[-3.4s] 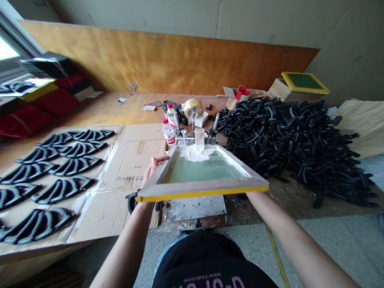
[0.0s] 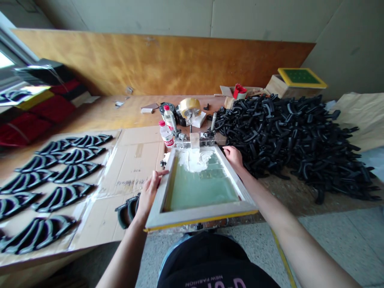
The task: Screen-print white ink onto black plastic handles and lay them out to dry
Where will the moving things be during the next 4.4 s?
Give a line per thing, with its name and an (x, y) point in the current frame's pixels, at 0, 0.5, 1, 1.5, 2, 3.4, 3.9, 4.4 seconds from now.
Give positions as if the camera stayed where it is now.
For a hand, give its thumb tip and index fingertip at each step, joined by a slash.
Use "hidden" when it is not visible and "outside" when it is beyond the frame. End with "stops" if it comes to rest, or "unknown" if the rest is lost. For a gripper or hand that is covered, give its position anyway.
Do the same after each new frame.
yellow-edged printing screen frame: (199, 182) (198, 170) (200, 179) (199, 186) (200, 186) (195, 148) (195, 148) (199, 183)
small ink squeegee: (195, 142) (195, 142) (195, 142) (196, 158) (194, 169) (192, 134) stops
black plastic handle: hidden hidden hidden hidden hidden (108, 224) (111, 214) (111, 214)
black plastic handle: hidden hidden hidden hidden hidden (229, 172) (199, 169) hidden
left hand: (159, 172)/(169, 172) (152, 161)/(166, 161) (159, 169)/(168, 170) (174, 186)/(172, 180) (174, 186)/(172, 181) (120, 217)/(117, 229) (139, 166)/(147, 171) (158, 173)/(167, 172)

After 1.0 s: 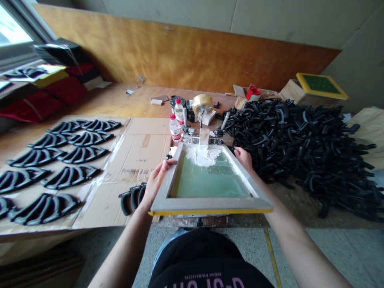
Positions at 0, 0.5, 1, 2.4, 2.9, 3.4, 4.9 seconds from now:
yellow-edged printing screen frame: (208, 178) (203, 184) (204, 184) (206, 146) (206, 146) (205, 181) (207, 173)
small ink squeegee: (204, 138) (205, 156) (204, 167) (212, 132) stops
black plastic handle: hidden hidden hidden (112, 209) (122, 201) stops
black plastic handle: hidden hidden hidden (234, 174) (205, 168) hidden hidden
left hand: (169, 162)/(176, 164) (179, 181)/(176, 175) (179, 181)/(177, 175) (122, 204)/(118, 215) (148, 157)/(154, 163) (168, 167)/(175, 166) (164, 158)/(173, 157)
right hand: (234, 151)/(231, 146) (205, 157)/(203, 157) (207, 169)/(204, 170) (233, 179)/(233, 176) (208, 172)/(204, 168) unknown

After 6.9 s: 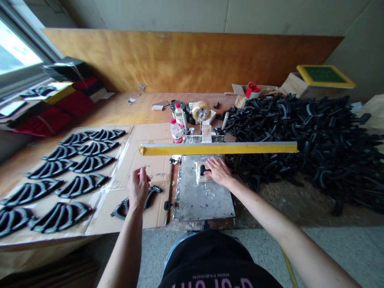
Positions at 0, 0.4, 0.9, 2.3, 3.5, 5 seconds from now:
yellow-edged printing screen frame: (217, 148) (211, 174) (208, 186) (216, 145) stops
small ink squeegee: (206, 133) (206, 133) (206, 158) (205, 136) stops
black plastic handle: (151, 194) (151, 194) (151, 194) (151, 194) (136, 191) (133, 180)
black plastic handle: (142, 200) (142, 200) (142, 200) (142, 200) (123, 198) (122, 181)
black plastic handle: (135, 203) (135, 203) (135, 203) (135, 203) (113, 205) (112, 182)
black plastic handle: (126, 206) (126, 206) (126, 206) (126, 206) (96, 211) (101, 185)
black plastic handle: (118, 211) (118, 211) (118, 211) (118, 211) (98, 219) (93, 192)
black plastic handle: (206, 170) hidden hidden (207, 170) (151, 194) (151, 194)
right hand: (206, 173)/(205, 163) (238, 146)/(236, 144) (208, 161)/(207, 161) (213, 172)/(212, 169) (131, 206)/(137, 201) (131, 189)/(127, 187)

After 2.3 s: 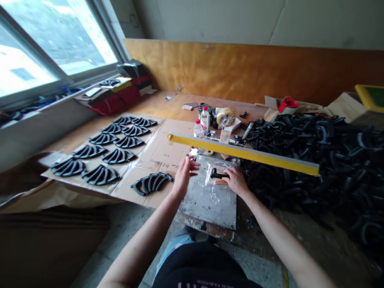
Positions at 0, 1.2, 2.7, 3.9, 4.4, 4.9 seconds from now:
black plastic handle: (164, 181) (157, 174) (155, 164) (173, 123) stops
black plastic handle: (158, 182) (147, 177) (147, 162) (169, 122) stops
black plastic handle: (151, 182) (141, 180) (141, 162) (165, 121) stops
black plastic handle: (145, 185) (132, 182) (133, 162) (162, 121) stops
black plastic handle: (137, 188) (124, 186) (126, 164) (158, 121) stops
black plastic handle: (218, 174) (166, 181) stops
black plastic handle: hidden hidden hidden hidden (260, 194) (242, 182)
left hand: (190, 158)/(197, 159) (130, 185)/(131, 199) (150, 172)/(147, 167) (166, 133)/(165, 127) unknown
right hand: (224, 178)/(224, 175) (147, 184)/(152, 182) (151, 170)/(148, 167) (151, 170)/(150, 169) (255, 196)/(255, 195) (238, 187)/(240, 181)

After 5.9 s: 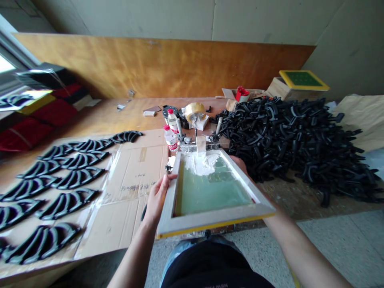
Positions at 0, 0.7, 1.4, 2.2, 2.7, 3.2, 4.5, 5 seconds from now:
yellow-edged printing screen frame: (208, 186) (207, 190) (209, 192) (210, 157) (210, 157) (209, 190) (209, 193) (216, 157)
small ink squeegee: (201, 146) (205, 176) (202, 149) (205, 145) stops
black plastic handle: hidden hidden hidden (231, 171) (209, 175) hidden hidden (203, 174)
left hand: (169, 177)/(177, 178) (182, 192)/(178, 186) (170, 184)/(174, 181) unknown
right hand: (226, 159)/(224, 154) (206, 177)/(205, 179) (205, 145)/(205, 134) (231, 181)/(224, 180) (212, 179)/(210, 177) unknown

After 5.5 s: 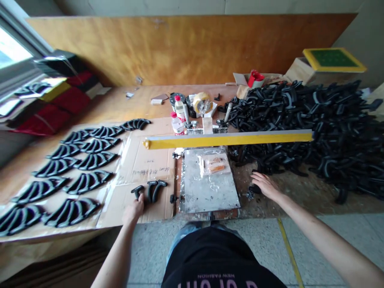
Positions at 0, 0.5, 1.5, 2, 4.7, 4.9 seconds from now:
yellow-edged printing screen frame: (228, 140) (228, 140) (215, 171) (212, 178) (215, 174) (213, 180)
small ink squeegee: (208, 126) (208, 126) (208, 126) (208, 155) (208, 135) (208, 135)
black plastic handle: (255, 189) (211, 164) hidden hidden (134, 196) (134, 196)
left hand: (147, 190)/(147, 198) (158, 154)/(165, 158) unknown
right hand: (257, 182)/(249, 183) (216, 167)/(210, 163) (233, 143)/(231, 138) (212, 158)/(210, 159) (237, 151)/(232, 152) (230, 144)/(228, 135)

